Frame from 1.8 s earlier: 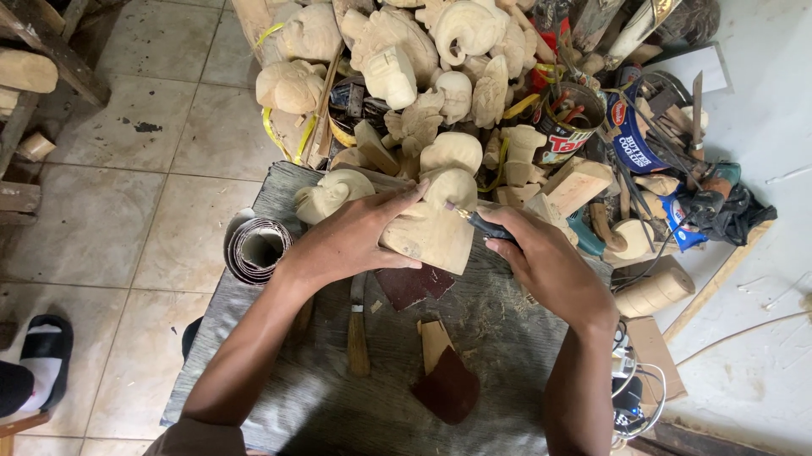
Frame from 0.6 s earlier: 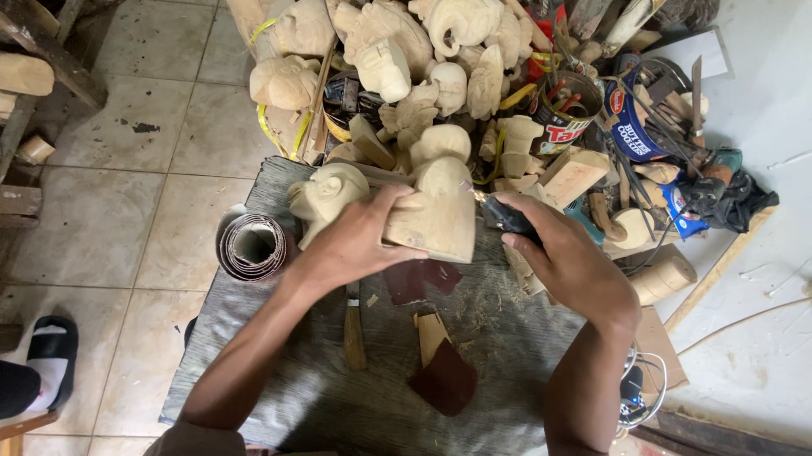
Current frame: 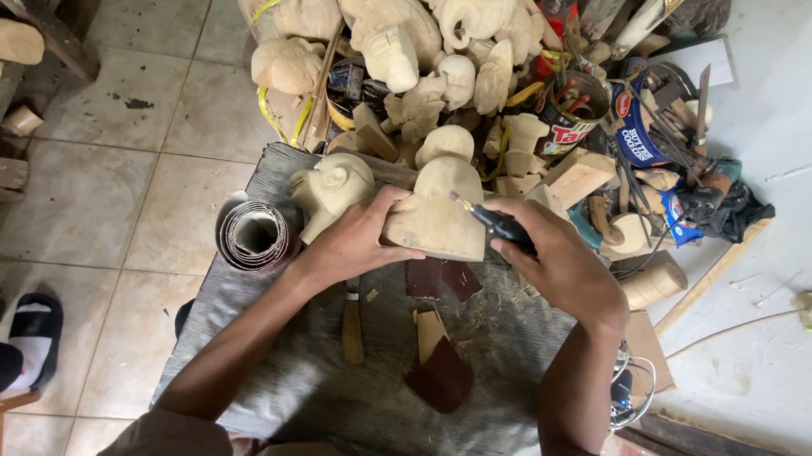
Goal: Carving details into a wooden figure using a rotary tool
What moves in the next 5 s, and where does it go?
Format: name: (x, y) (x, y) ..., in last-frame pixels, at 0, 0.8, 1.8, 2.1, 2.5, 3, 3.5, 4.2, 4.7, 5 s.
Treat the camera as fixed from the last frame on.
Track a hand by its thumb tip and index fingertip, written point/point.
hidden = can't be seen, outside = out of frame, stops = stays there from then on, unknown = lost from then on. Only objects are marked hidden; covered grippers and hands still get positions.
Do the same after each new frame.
corded rotary tool: (511, 229) (523, 213) (524, 214) (520, 213) (521, 217) (523, 213) (528, 217) (531, 225) (527, 222) (524, 228)
right hand: (496, 240)/(481, 196) (495, 220)/(475, 187) (506, 227)/(475, 190) (508, 224)/(473, 188) (508, 231)/(475, 197) (499, 224)/(478, 191) (503, 221)/(483, 186) (502, 227)/(483, 188) (503, 226)/(480, 187) (504, 233)/(480, 189)

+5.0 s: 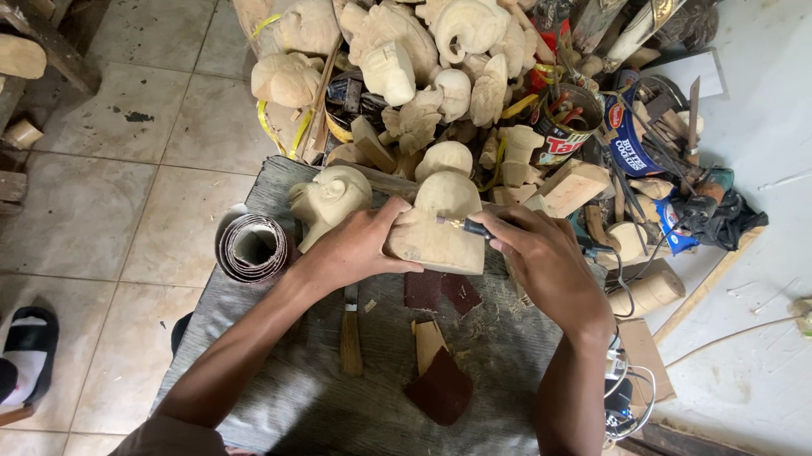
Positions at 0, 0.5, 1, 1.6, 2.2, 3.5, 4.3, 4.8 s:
right hand: (500, 243)/(476, 201) (496, 244)/(472, 199) (498, 242)/(479, 202) (495, 245)/(474, 207) (492, 246)/(473, 207) (494, 243)/(476, 204) (494, 250)/(475, 214) (491, 253)/(472, 219)

